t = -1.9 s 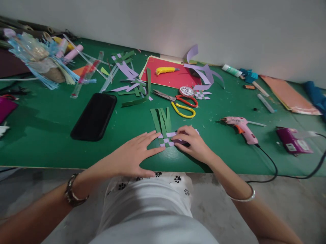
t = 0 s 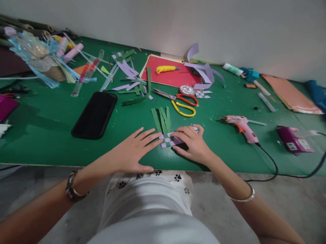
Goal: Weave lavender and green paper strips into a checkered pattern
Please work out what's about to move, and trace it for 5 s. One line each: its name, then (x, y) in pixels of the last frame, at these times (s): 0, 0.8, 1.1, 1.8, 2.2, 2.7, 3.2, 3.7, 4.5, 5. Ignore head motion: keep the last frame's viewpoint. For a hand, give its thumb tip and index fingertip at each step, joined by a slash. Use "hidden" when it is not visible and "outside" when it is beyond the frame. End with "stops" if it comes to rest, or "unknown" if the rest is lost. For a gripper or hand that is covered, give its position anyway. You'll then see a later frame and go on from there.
left hand: (155, 172)/(164, 141) (154, 172)/(157, 141) (154, 173)/(159, 144) (155, 162)/(162, 138) (154, 160)/(161, 137) stops
right hand: (173, 144)/(171, 138) (172, 141)/(167, 139) (176, 140)/(172, 137) (165, 146)/(170, 132) (165, 143)/(166, 132) (161, 134)/(163, 126) (171, 137)/(170, 128) (173, 143)/(168, 136) (183, 144)/(176, 140) (180, 145)/(174, 140)

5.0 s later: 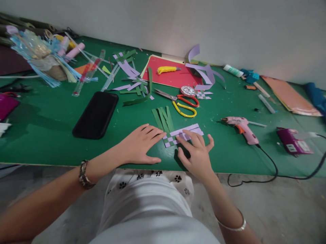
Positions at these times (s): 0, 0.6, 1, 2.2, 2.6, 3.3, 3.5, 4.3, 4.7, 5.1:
right hand: (181, 146)/(175, 141) (173, 121)/(168, 108) (165, 122)/(161, 111) (177, 129)/(169, 113) (178, 128)/(170, 114) (179, 144)/(170, 130) (178, 142)/(170, 131) (176, 143)/(171, 136) stops

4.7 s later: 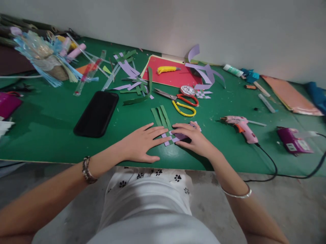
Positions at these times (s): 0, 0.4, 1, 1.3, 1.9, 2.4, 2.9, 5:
pink hot glue gun: (241, 125) (241, 125) (241, 125) (241, 125) (241, 125) (241, 125) (241, 125) (250, 117)
left hand: (158, 158)/(170, 139) (159, 159)/(168, 137) (172, 137)/(172, 123) (170, 139)/(170, 124) (171, 139)/(171, 125) (171, 139)/(172, 126) (170, 139)/(171, 126) (167, 136)/(171, 124)
right hand: (176, 141)/(171, 134) (175, 142)/(170, 132) (176, 137)/(170, 134) (182, 132)/(176, 127) (181, 129)/(177, 128) (188, 125)/(192, 131) (171, 132)/(170, 137) (248, 128)/(248, 127)

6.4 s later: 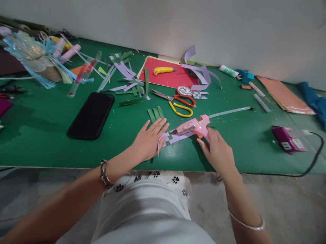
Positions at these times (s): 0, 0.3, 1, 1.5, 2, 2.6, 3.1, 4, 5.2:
pink hot glue gun: (198, 126) (197, 126) (209, 123) (215, 122) (221, 121) (245, 120) (243, 127) stops
right hand: (199, 138)/(202, 130) (199, 137)/(202, 130) (210, 135)/(213, 129) (216, 134)/(219, 127) (220, 133)/(224, 127) (237, 129)/(241, 130) (163, 151)/(173, 129) (189, 126)/(186, 127) (193, 124)/(190, 125)

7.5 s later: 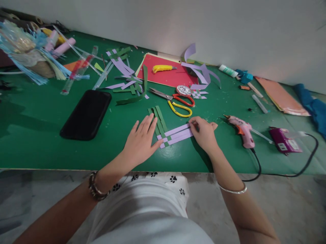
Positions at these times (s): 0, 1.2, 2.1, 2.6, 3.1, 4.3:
left hand: (160, 139)/(156, 121) (158, 153)/(161, 138) unknown
right hand: (192, 125)/(188, 125) (191, 125)/(189, 124) (191, 125)/(189, 123) (188, 133)/(187, 122) (165, 152)/(165, 135) (176, 145)/(175, 132)

